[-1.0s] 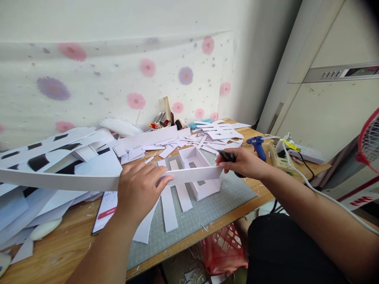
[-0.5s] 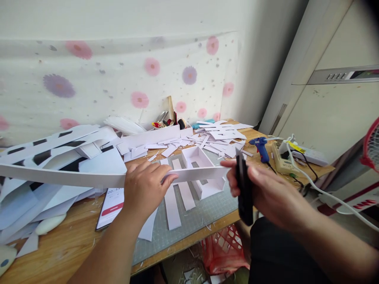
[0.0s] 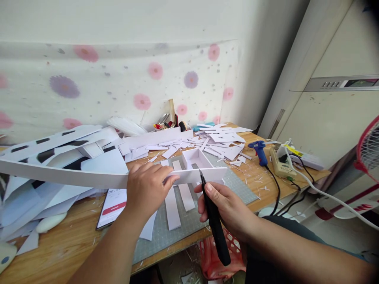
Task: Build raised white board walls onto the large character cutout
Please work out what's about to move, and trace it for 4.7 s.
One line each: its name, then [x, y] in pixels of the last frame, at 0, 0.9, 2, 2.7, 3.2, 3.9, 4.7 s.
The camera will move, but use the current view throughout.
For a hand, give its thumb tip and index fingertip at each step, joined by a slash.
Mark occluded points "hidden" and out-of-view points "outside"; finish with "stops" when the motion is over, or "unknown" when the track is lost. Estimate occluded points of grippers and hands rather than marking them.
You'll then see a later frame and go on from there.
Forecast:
long white foam board strip: [110, 181] [106, 182] [76, 182] [105, 159] [111, 146] [110, 133] [63, 140]
black utility knife: [214, 219] [210, 221] [230, 205] [239, 178] [224, 170] [207, 150] [215, 172]
small white foam board rectangle: hidden hidden hidden hidden [200, 168] [186, 153] [192, 152]
left hand: [176, 175]/[171, 175] [177, 175]/[170, 177] [167, 169]/[162, 168] [176, 156]/[167, 163] [165, 144]/[159, 154] [156, 132]/[147, 144] [144, 136]/[143, 136]
right hand: [205, 183]/[195, 194] [202, 183]/[193, 196] [211, 222]/[210, 193] [219, 163]/[221, 163] [205, 161]/[206, 159] [194, 148]/[196, 147] [200, 150]/[204, 152]

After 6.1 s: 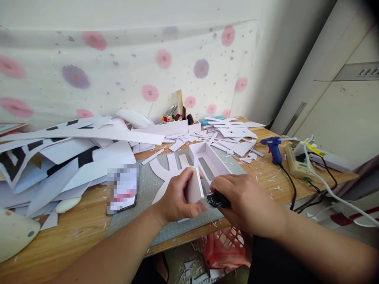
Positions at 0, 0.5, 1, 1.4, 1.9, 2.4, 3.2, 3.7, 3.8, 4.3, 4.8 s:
black utility knife: [219, 200] [220, 205] [222, 210] [222, 212] [223, 202] [224, 203] [233, 186] [242, 177] [240, 178] [228, 192] [227, 188]
small white foam board rectangle: [195, 186] [198, 192] [200, 199] [200, 202] [204, 211] [204, 224] [206, 200] [207, 190] [209, 196] [203, 188] [206, 197]
left hand: [208, 208]/[201, 182] [211, 219]/[204, 188] [215, 230]/[206, 193] [216, 234]/[206, 197] [221, 245]/[207, 202] [218, 266]/[211, 210] [214, 213]/[206, 186] [202, 191]/[213, 187] [204, 209]/[218, 185] [211, 215]/[206, 179] [213, 226]/[206, 185]
right hand: [215, 202]/[216, 200] [222, 203]/[219, 203] [228, 207]/[219, 203] [226, 207]/[219, 204] [225, 198]/[221, 198] [226, 197]/[220, 196] [218, 192]/[220, 193] [223, 179]/[222, 180] [221, 181]/[219, 179] [227, 194]/[218, 191] [228, 186]/[220, 183]

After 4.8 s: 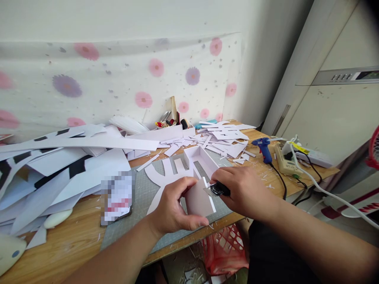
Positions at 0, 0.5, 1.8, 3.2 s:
black utility knife: [220, 189] [221, 193] [226, 189] [238, 157]
small white foam board rectangle: [200, 200] [201, 203] [206, 222] [195, 196]
left hand: [208, 227]/[200, 188] [208, 233]/[201, 190] [215, 257]/[209, 200] [200, 225]/[201, 183]
right hand: [221, 187]/[214, 185] [224, 190]/[214, 189] [226, 185]/[218, 184] [230, 156]/[229, 157]

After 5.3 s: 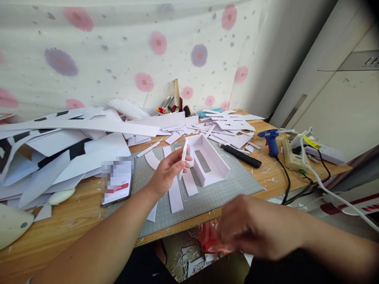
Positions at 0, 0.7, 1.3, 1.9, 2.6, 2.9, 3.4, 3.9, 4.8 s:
black utility knife: [241, 155] [241, 155] [241, 155] [241, 155] [234, 149] [246, 152] [237, 202] [234, 203] [240, 195]
small white foam board rectangle: [184, 156] [215, 159] [214, 169] [215, 168] [216, 165] [216, 166] [216, 167] [215, 166] [207, 164]
left hand: [184, 162]/[189, 149] [193, 170]/[198, 164] [193, 176]/[203, 173] [202, 176]/[202, 176] [202, 175]/[200, 179] [202, 176]/[201, 179] [203, 175]/[202, 178] [202, 176]/[201, 179] [192, 170]/[188, 174]
right hand: [229, 232]/[229, 237] [228, 154]/[224, 155] [228, 159]/[221, 161] [228, 159]/[221, 161] [231, 154]/[229, 147] [241, 148]/[237, 137] [237, 198]/[224, 172] [230, 198]/[217, 175] [237, 196]/[227, 168]

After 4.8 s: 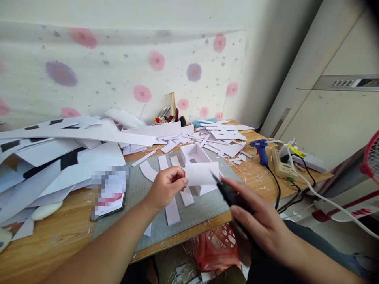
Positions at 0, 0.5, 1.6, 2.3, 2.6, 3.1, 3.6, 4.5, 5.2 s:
black utility knife: [233, 203] [231, 191] [213, 197] [213, 198] [215, 200] [221, 203] [228, 208] [223, 204] [222, 201]
small white foam board rectangle: [202, 174] [204, 186] [191, 193] [194, 190] [192, 191] [191, 191] [187, 188] [193, 221] [197, 208]
left hand: [188, 179]/[184, 183] [189, 187]/[194, 182] [191, 185]/[180, 195] [190, 186]/[178, 195] [189, 186]/[175, 196] [188, 185]/[174, 197] [181, 180]/[169, 193] [199, 211]/[191, 218] [201, 196]/[199, 203]
right hand: [231, 204]/[221, 177] [214, 189]/[215, 163] [209, 202]/[204, 203] [210, 205]/[209, 212] [212, 205]/[213, 215] [218, 210]/[220, 221] [224, 214]/[225, 224] [205, 200]/[209, 201] [208, 192]/[206, 187]

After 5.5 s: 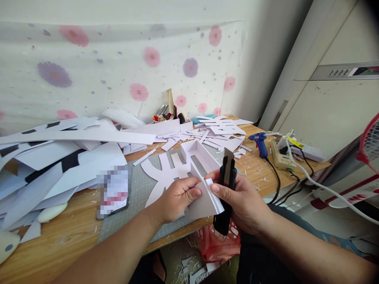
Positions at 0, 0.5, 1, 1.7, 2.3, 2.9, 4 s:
black utility knife: [226, 192] [227, 203] [218, 199] [218, 201] [218, 195] [219, 191] [218, 217]
small white foam board rectangle: [201, 200] [197, 194] [193, 189] [193, 197] [194, 208] [193, 221] [192, 205]
narrow white foam offcut: [216, 197] [214, 231] hidden hidden hidden hidden hidden
right hand: [210, 187]/[208, 182] [216, 219]/[205, 208] [210, 215]/[205, 197] [212, 212]/[210, 201] [212, 208]/[214, 200] [214, 203]/[218, 196] [211, 203]/[219, 225]

